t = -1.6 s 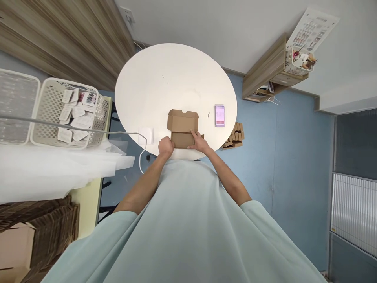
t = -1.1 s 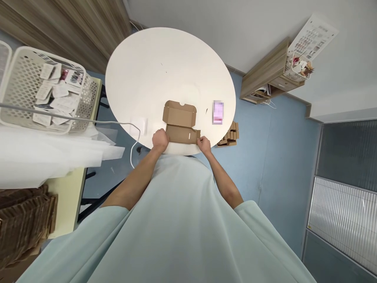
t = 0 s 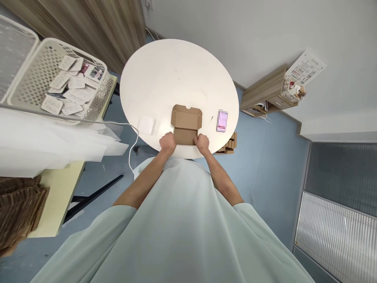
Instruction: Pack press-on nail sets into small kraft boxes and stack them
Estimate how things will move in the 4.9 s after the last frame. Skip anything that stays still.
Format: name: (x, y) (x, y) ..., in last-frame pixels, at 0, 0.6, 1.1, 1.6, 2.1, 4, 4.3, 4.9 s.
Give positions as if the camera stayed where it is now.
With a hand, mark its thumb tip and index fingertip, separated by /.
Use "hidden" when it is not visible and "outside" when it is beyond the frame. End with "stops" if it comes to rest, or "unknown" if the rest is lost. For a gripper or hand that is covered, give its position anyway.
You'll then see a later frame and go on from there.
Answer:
white foam-wrapped packet: (147, 125) (147, 122) (147, 122) (167, 131) (191, 137) (197, 134) stops
left hand: (172, 139)/(172, 138) (156, 125)/(144, 120) (155, 126)/(142, 119) (166, 130)/(157, 130) (184, 136)/(177, 135) (180, 118)/(172, 106) (180, 126)/(176, 112) (176, 137)/(177, 125)
right hand: (198, 138)/(197, 140) (199, 136)/(201, 139) (197, 138)/(197, 141) (193, 135)/(192, 137) (190, 137)/(190, 138) (199, 117)/(203, 112) (198, 126)/(201, 118) (198, 141)/(201, 131)

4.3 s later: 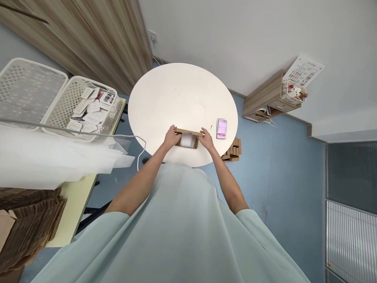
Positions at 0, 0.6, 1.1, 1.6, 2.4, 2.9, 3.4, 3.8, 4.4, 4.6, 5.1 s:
small kraft mailer box: (188, 137) (188, 141) (188, 144) (188, 144) (189, 142) (193, 147) (194, 146) (194, 146) (194, 149) (193, 152) (196, 157)
left hand: (180, 136)/(176, 124) (177, 147)/(177, 135) (175, 154)/(180, 150) (177, 154)/(179, 153) (177, 150)/(179, 147) (182, 146)/(181, 144) (184, 147)/(183, 143) (184, 147)/(183, 143) (184, 148)/(181, 147) (182, 154)/(181, 152) (185, 165)/(185, 162)
right hand: (197, 135)/(201, 127) (199, 150)/(201, 140) (198, 156)/(195, 153) (199, 155)/(195, 153) (199, 152)/(196, 150) (205, 146)/(204, 152) (204, 147)/(204, 144) (204, 145)/(204, 144) (204, 148)/(203, 147) (204, 154)/(203, 152) (206, 163)/(205, 164)

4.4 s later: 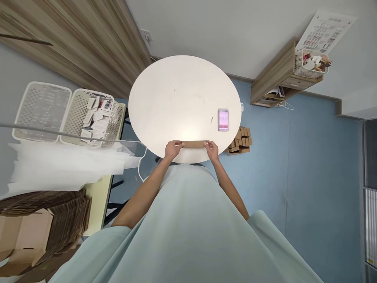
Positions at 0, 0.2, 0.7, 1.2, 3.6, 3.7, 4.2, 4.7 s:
small kraft mailer box: (194, 145) (194, 147) (198, 152) (219, 164) (237, 131) stops
left hand: (184, 144)/(182, 143) (184, 150)/(183, 149) (188, 161)/(188, 158) (209, 168)/(208, 167) (230, 136)/(228, 134) stops
right hand: (205, 142)/(205, 141) (205, 148)/(205, 146) (209, 157)/(209, 158) (230, 169)/(231, 168) (240, 138)/(241, 139) (240, 138)/(241, 139) (238, 135)/(237, 136) (242, 137)/(242, 135)

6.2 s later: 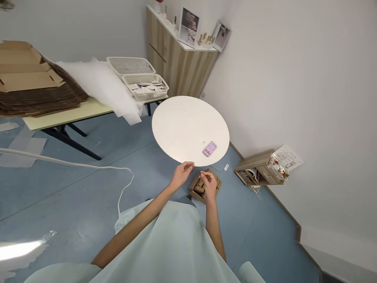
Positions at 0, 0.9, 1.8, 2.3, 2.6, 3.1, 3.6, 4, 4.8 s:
left hand: (193, 167)/(194, 165) (141, 107)/(142, 108) (147, 88)/(147, 88) (151, 93)/(150, 93) (150, 91)/(150, 93) (146, 87)/(145, 88) (148, 92)/(147, 92) (147, 88)/(148, 92) (167, 92)/(167, 97)
right hand: (203, 174)/(203, 175) (160, 115)/(162, 118) (165, 102)/(168, 106) (154, 96)/(158, 104) (155, 97)/(158, 104) (166, 100)/(168, 104) (164, 102)/(166, 108) (157, 100)/(160, 106) (177, 101)/(177, 106)

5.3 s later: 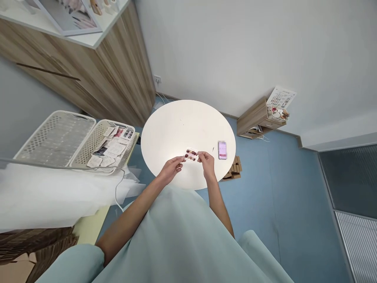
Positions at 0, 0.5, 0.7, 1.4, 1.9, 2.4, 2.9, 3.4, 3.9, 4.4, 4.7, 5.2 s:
dark red press-on nail set card: (191, 156) (184, 156) (179, 155) (171, 161) (171, 163) (169, 158) (176, 157) (177, 158) (176, 161) (176, 161) (177, 162) (173, 163)
left hand: (184, 156)/(184, 159) (179, 155)/(185, 158) (179, 159)/(177, 158) (165, 161)/(166, 157) (165, 165)/(174, 159) (171, 163)/(170, 155) (169, 160)/(167, 153) (170, 158)/(171, 160) (171, 157)/(174, 163) (170, 159)/(172, 154) (173, 161)/(172, 155) (169, 158)/(171, 155)
right hand: (198, 152)/(197, 155) (191, 153)/(190, 155) (183, 154)/(183, 156) (178, 155)/(179, 160) (176, 156)/(176, 161) (173, 157)/(174, 160) (182, 154)/(183, 157) (183, 155)/(183, 158) (182, 161)/(183, 162) (183, 163)/(183, 159) (178, 166)/(182, 159) (174, 167)/(173, 166)

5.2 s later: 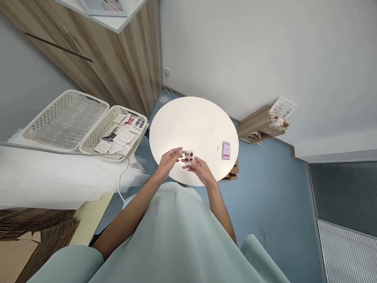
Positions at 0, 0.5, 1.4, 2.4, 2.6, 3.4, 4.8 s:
dark red press-on nail set card: (187, 156) (188, 157) (171, 162) (156, 160) (146, 161) (141, 162) (147, 157)
left hand: (185, 151)/(183, 149) (185, 151)/(183, 149) (170, 156)/(169, 156) (119, 157)/(121, 155) (103, 150)/(104, 145) (88, 127)/(78, 125) (76, 107)/(54, 111)
right hand: (190, 160)/(186, 159) (192, 160)/(192, 161) (170, 168)/(169, 150) (153, 161)/(153, 146) (142, 162)/(144, 146) (138, 161)/(140, 147) (146, 162)/(148, 149)

